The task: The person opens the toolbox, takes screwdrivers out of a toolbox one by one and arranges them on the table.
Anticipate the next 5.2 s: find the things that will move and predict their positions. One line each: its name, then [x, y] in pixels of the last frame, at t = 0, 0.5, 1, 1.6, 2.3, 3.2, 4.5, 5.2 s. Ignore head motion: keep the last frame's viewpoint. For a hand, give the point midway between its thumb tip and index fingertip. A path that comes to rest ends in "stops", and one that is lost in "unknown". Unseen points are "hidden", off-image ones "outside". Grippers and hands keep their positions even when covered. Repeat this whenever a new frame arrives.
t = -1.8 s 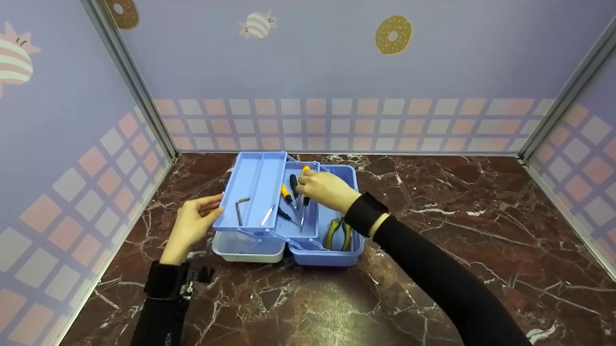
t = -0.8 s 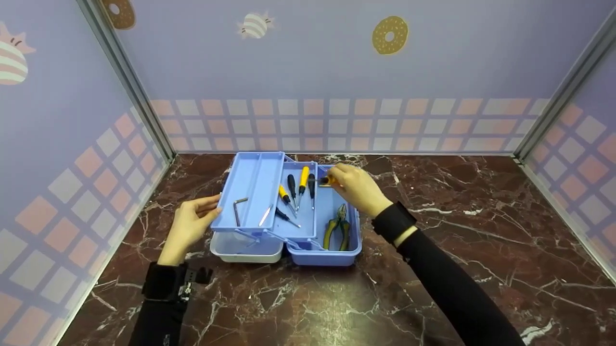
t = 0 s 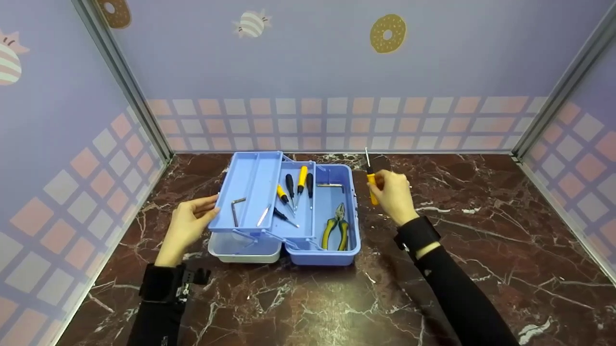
yellow-handled screwdriver: [371, 179] [382, 204] [383, 215] stops
right hand: [368, 177] [380, 201] [382, 213] [378, 214] [384, 205] [356, 183] [298, 178] [297, 184]

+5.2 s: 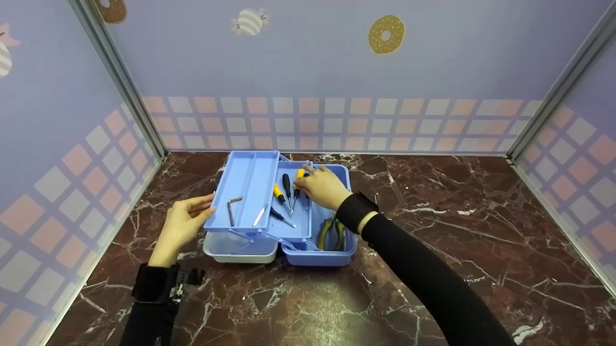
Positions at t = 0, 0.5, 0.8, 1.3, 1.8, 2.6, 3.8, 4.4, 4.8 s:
yellow-handled screwdriver: [297, 185] [296, 187] [295, 192] [294, 192] [299, 186] [323, 170] [385, 188] [392, 212] [389, 218]
right hand: [294, 184] [298, 188] [294, 190] [292, 185] [298, 178] [321, 169] [382, 183] [389, 205] [386, 210]

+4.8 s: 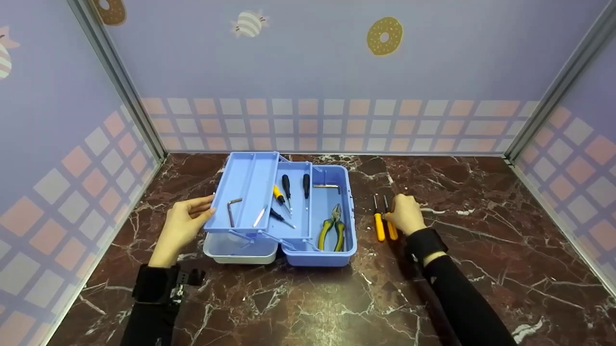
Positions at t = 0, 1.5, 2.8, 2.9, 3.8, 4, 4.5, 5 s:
right hand: [385, 211] [387, 204] [378, 183] [375, 183] [350, 175] [341, 175] [313, 181] [289, 193]

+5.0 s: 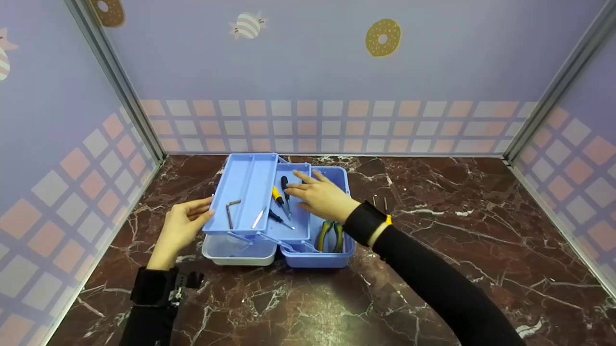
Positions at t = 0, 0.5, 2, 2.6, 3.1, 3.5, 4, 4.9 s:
yellow-handled screwdriver: [279, 200] [279, 199] [291, 193] [290, 194] [287, 194] [294, 192] [320, 174] [386, 189]
right hand: [288, 195] [279, 197] [289, 206] [288, 199] [287, 198] [289, 189] [312, 173] [380, 179]

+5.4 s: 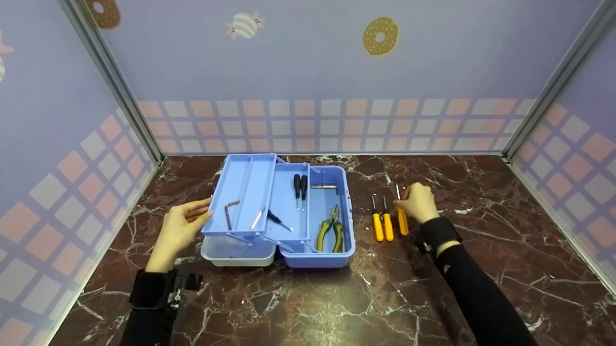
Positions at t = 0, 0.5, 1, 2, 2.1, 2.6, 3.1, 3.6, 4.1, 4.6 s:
right hand: [396, 199] [393, 207] [393, 207] [395, 201] [397, 198] [398, 186] [378, 177] [350, 180] [325, 174] [302, 174]

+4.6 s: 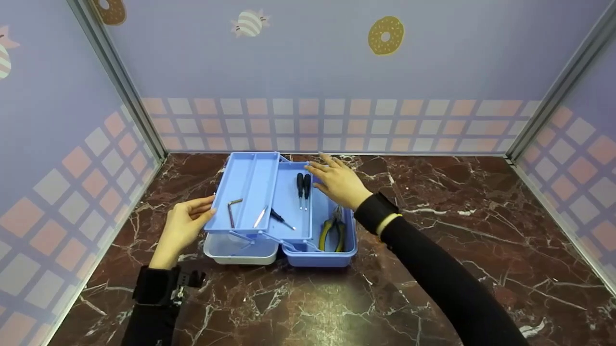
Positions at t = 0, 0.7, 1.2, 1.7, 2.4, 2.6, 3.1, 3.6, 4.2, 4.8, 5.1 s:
small black screwdriver: [300, 187] [300, 187] [300, 187] [299, 190] [297, 192] [295, 193] [294, 195] [294, 194] [306, 182] [341, 174] [373, 174]
right hand: [305, 173] [295, 178] [298, 174] [298, 177] [295, 180] [294, 181] [291, 184] [295, 182] [310, 175] [341, 174] [368, 174]

